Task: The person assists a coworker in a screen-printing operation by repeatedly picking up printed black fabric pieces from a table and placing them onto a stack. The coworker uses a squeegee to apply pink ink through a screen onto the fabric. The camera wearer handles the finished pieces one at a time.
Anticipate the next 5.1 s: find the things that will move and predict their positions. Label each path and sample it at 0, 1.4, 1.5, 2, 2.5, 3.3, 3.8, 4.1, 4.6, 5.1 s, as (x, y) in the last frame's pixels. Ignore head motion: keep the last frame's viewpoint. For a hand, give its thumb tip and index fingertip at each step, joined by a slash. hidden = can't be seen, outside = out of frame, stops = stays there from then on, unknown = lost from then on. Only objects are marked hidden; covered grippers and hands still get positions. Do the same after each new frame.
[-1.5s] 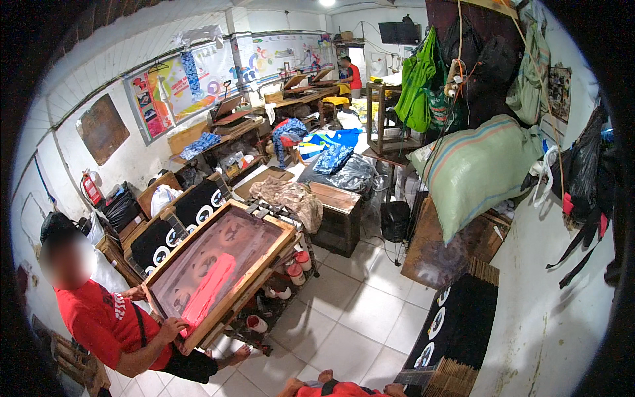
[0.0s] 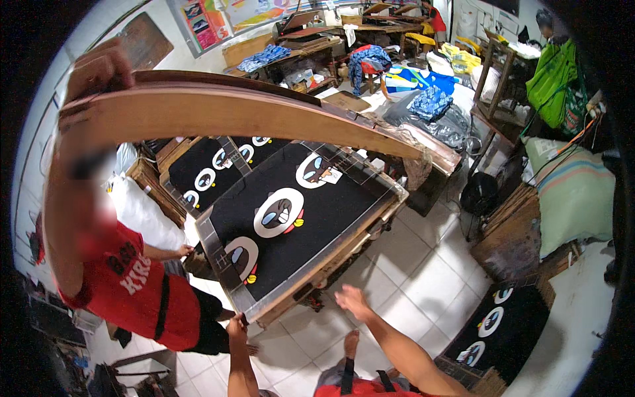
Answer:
board with black cat-print fabric: (288, 218) (494, 298) (504, 294) (505, 332) (452, 367) (456, 355) (477, 342) (486, 331) (488, 328) (489, 327)
left hand: (240, 315)/(237, 320) (480, 161)/(454, 142) (512, 150)/(470, 138) (594, 294)/(579, 270) outside/(504, 395) (340, 359)/(338, 352) (356, 375)/(350, 372) (343, 373)/(339, 372) (350, 368)/(346, 367) (353, 366)/(349, 366)
right hand: (337, 297)/(341, 288) outside outside outside outside (475, 367)/(477, 366) (494, 349)/(496, 349) (501, 337)/(503, 338) stops

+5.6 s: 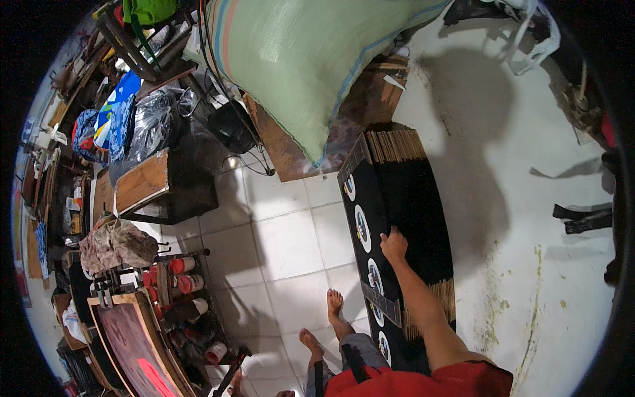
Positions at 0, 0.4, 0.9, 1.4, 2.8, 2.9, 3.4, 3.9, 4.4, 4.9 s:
left hand: (292, 393)/(291, 394) (278, 374)/(276, 373) (262, 386)/(263, 386) (276, 389)/(276, 388) outside outside outside outside outside outside
right hand: (384, 237)/(394, 231) (366, 320)/(374, 314) (359, 372)/(364, 367) (362, 379)/(366, 375) (383, 359)/(385, 356) (381, 358)/(383, 356) (382, 370)/(381, 370) (389, 366)/(390, 363) (378, 354)/(378, 352) (382, 365)/(381, 366)

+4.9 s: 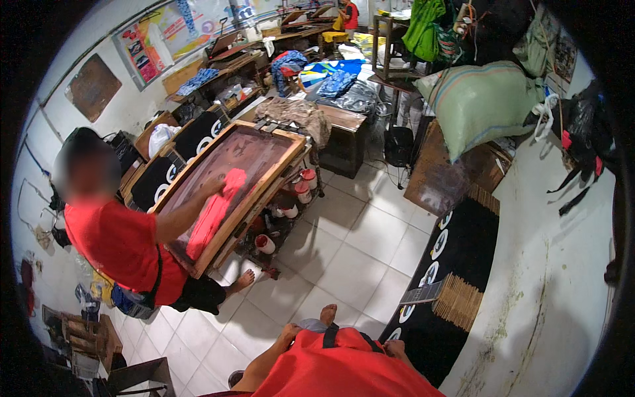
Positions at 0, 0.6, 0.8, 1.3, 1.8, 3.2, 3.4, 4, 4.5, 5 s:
board with black cat-print fabric: hidden hidden hidden (246, 217) (229, 195) (414, 211) (418, 249) (346, 296) (361, 321) (376, 346)
left hand: (303, 332)/(302, 331) (301, 331)/(299, 331) (293, 329)/(293, 330) (214, 272)/(214, 273) (196, 261)/(196, 264) (336, 88)/(329, 88) (366, 129)/(347, 127) (349, 334)/(356, 320) (300, 312)/(300, 302) (255, 340)/(253, 335)
right hand: (386, 343)/(384, 344) (384, 347)/(384, 348) (381, 343)/(380, 344) (321, 278)/(321, 278) (249, 197)/(249, 197) (377, 354)/(391, 337) (341, 361)/(346, 354) (346, 350)/(358, 346) (363, 346)/(369, 346) (384, 357)/(387, 359)

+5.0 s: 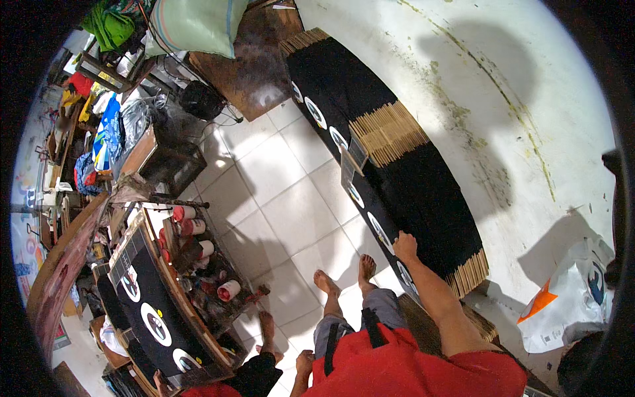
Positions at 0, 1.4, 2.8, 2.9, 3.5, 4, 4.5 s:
board with black cat-print fabric: (381, 232) (386, 221) (382, 218) stops
left hand: (315, 354)/(311, 353) (317, 353)/(312, 352) (262, 300)/(263, 303) (264, 298)/(265, 301) (282, 311)/(286, 311) (308, 292)/(309, 294) (302, 291)/(305, 292)
right hand: (396, 240)/(401, 237) (407, 233)/(410, 229) (378, 312)/(379, 313) (376, 310)/(378, 310) (376, 248)/(382, 249) (378, 204)/(379, 203) (366, 219)/(368, 217)

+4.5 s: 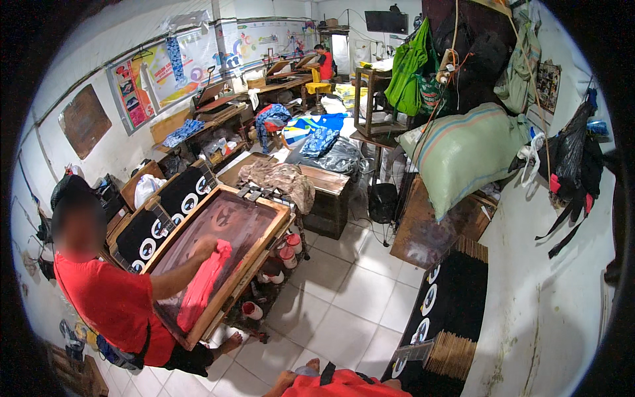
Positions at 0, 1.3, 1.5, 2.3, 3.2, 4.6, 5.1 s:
left hand: (298, 375)/(298, 377) (301, 377)/(301, 378) (301, 378)/(299, 378) (302, 375)/(300, 376) (301, 380)/(296, 380) (267, 357)/(270, 359) (192, 336)/(193, 340)
right hand: (381, 387)/(383, 387) (385, 378)/(383, 381) (384, 382)/(383, 384) (385, 379)/(384, 381) (385, 384)/(386, 383) (378, 365)/(381, 364) (273, 293)/(274, 294)

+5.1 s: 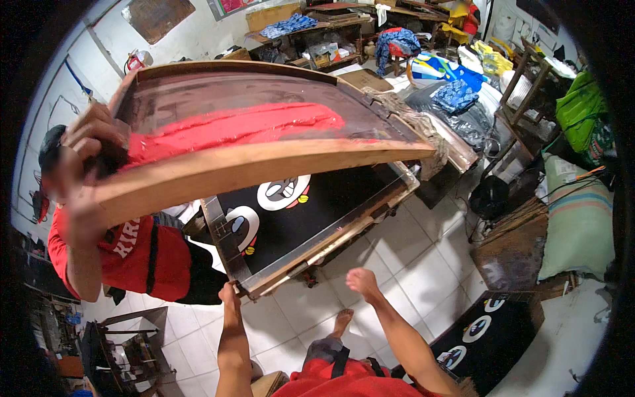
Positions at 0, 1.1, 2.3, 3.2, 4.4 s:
board with black cat-print fabric: (298, 206) (432, 344) outside (446, 351) (482, 332)
left hand: (233, 281)/(232, 283) (272, 323)/(260, 311) outside/(547, 365) (432, 354)/(442, 345) (354, 342)/(349, 342)
right hand: (350, 275)/(350, 274) outside/(432, 395) outside (453, 373)/(457, 372) (482, 347)/(484, 348)

